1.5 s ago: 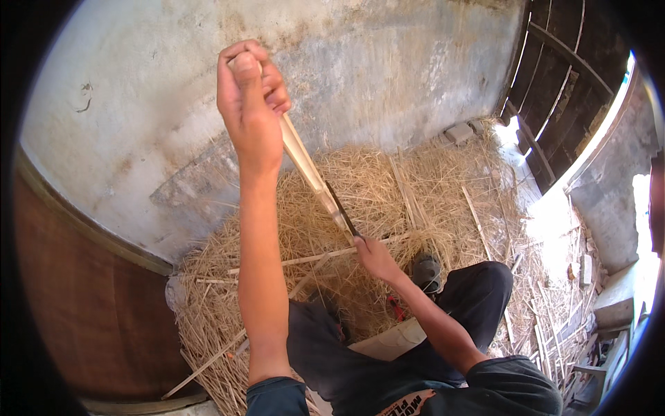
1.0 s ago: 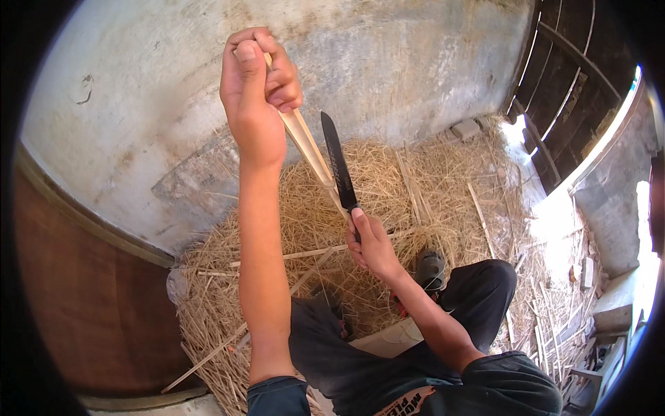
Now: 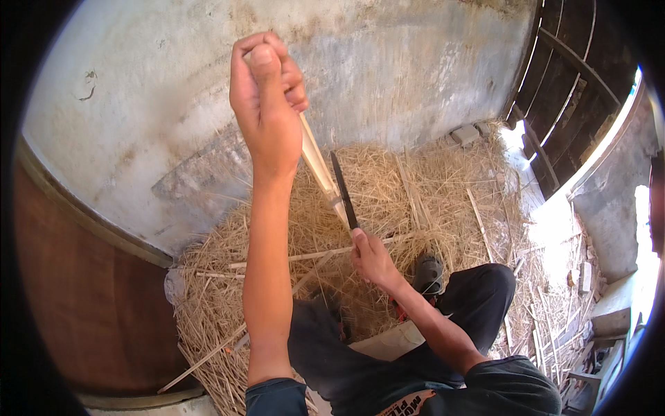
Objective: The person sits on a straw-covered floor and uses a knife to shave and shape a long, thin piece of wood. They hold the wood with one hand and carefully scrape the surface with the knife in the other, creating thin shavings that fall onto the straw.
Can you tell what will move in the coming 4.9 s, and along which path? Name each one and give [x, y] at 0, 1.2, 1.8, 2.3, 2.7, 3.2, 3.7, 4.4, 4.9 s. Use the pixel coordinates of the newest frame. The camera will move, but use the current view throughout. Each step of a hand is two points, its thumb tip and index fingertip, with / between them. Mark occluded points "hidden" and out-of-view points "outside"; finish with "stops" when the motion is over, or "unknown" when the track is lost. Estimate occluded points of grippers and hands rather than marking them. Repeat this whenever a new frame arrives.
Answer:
long thin bamboo strip: [321, 172] [323, 172] [325, 165] [315, 169] [309, 174] [310, 160] [308, 164] [311, 167] [312, 172]
black knife: [345, 200] [383, 160] [336, 165] [331, 178] [348, 219] [338, 180] [336, 187] [330, 174] [350, 211]
left hand: [263, 47]/[287, 53] [265, 45]/[289, 52] [277, 41]/[299, 51] [251, 55]/[275, 60] [235, 58]/[261, 61] [239, 51]/[269, 60] [235, 58]/[264, 64] [245, 52]/[272, 59] [244, 50]/[268, 59]
right hand: [358, 229]/[356, 249] [392, 213]/[374, 232] [353, 210]/[351, 234] [344, 211]/[343, 226] [356, 234]/[363, 247] [355, 213]/[350, 236] [357, 223]/[352, 248] [346, 217]/[343, 239] [363, 235]/[359, 256]

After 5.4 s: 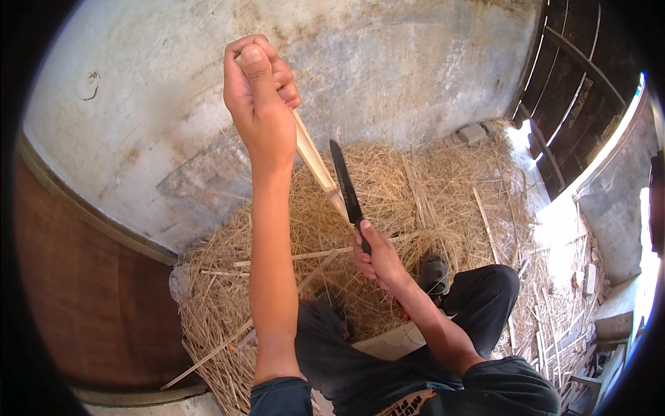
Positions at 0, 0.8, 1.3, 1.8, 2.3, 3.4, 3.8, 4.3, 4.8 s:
black knife: [348, 193] [341, 184] [337, 184] [360, 221] [351, 195] [420, 177] [387, 183] [369, 190] [346, 211]
left hand: [253, 45]/[277, 53] [254, 47]/[278, 55] [246, 53]/[275, 62] [250, 51]/[279, 57] [252, 50]/[282, 56] [247, 49]/[282, 63] [245, 45]/[274, 60] [236, 49]/[256, 54] [237, 50]/[253, 57]
right hand: [366, 220]/[360, 243] [361, 217]/[356, 246] [359, 222]/[356, 248] [371, 240]/[369, 259] [363, 230]/[365, 257] [417, 223]/[394, 247] [392, 228]/[374, 250] [374, 229]/[363, 248] [356, 236]/[354, 259]

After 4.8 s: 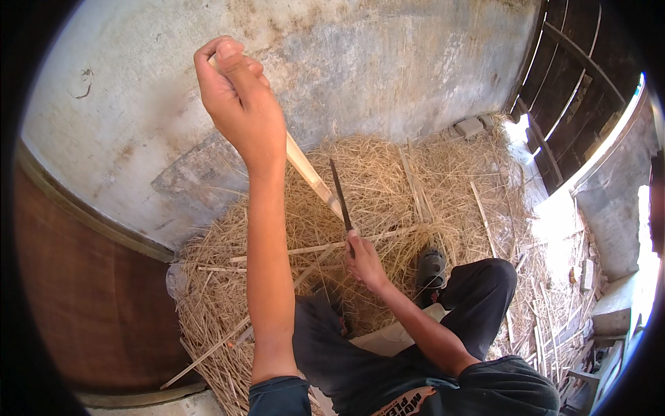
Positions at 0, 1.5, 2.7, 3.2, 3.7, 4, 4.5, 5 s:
long thin bamboo strip: [309, 173] [306, 155] [299, 162] [302, 162] stops
black knife: [343, 206] [363, 242] [365, 202] [373, 204] [371, 189] [365, 239] [363, 223] [373, 251]
left hand: [229, 42]/[246, 49] [227, 37]/[256, 42] [209, 45]/[232, 50] [216, 42]/[242, 49] [219, 42]/[249, 49] [222, 33]/[253, 41] [212, 46]/[246, 53] [209, 44]/[245, 49]
right hand: [353, 232]/[352, 255] [366, 245]/[363, 261] [373, 227]/[371, 235] [376, 228]/[375, 235] [371, 220]/[374, 226] [368, 251]/[374, 259] [369, 240]/[365, 250] [372, 264]/[373, 274]

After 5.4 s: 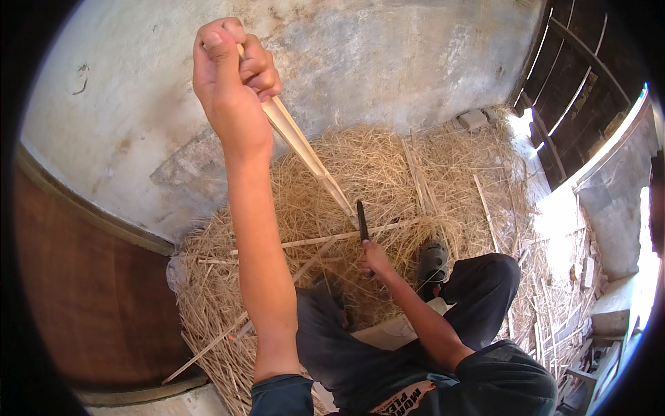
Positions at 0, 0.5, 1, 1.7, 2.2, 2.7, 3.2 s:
long thin bamboo strip: [306, 153] [308, 154] [320, 152] [300, 158] [302, 163] [245, 260] [241, 269]
black knife: [364, 230] [360, 219] [361, 214] [359, 228] [352, 214] [330, 223] [421, 206]
left hand: [211, 29]/[247, 36] [217, 19]/[249, 28] [235, 11]/[266, 21] [207, 32]/[238, 38] [185, 34]/[214, 34] unknown
right hand: [364, 238]/[364, 251] [363, 236]/[363, 246] [366, 225]/[368, 235] [363, 249]/[366, 260] [356, 237]/[359, 241] [346, 256]/[354, 253] [415, 227]/[412, 237]

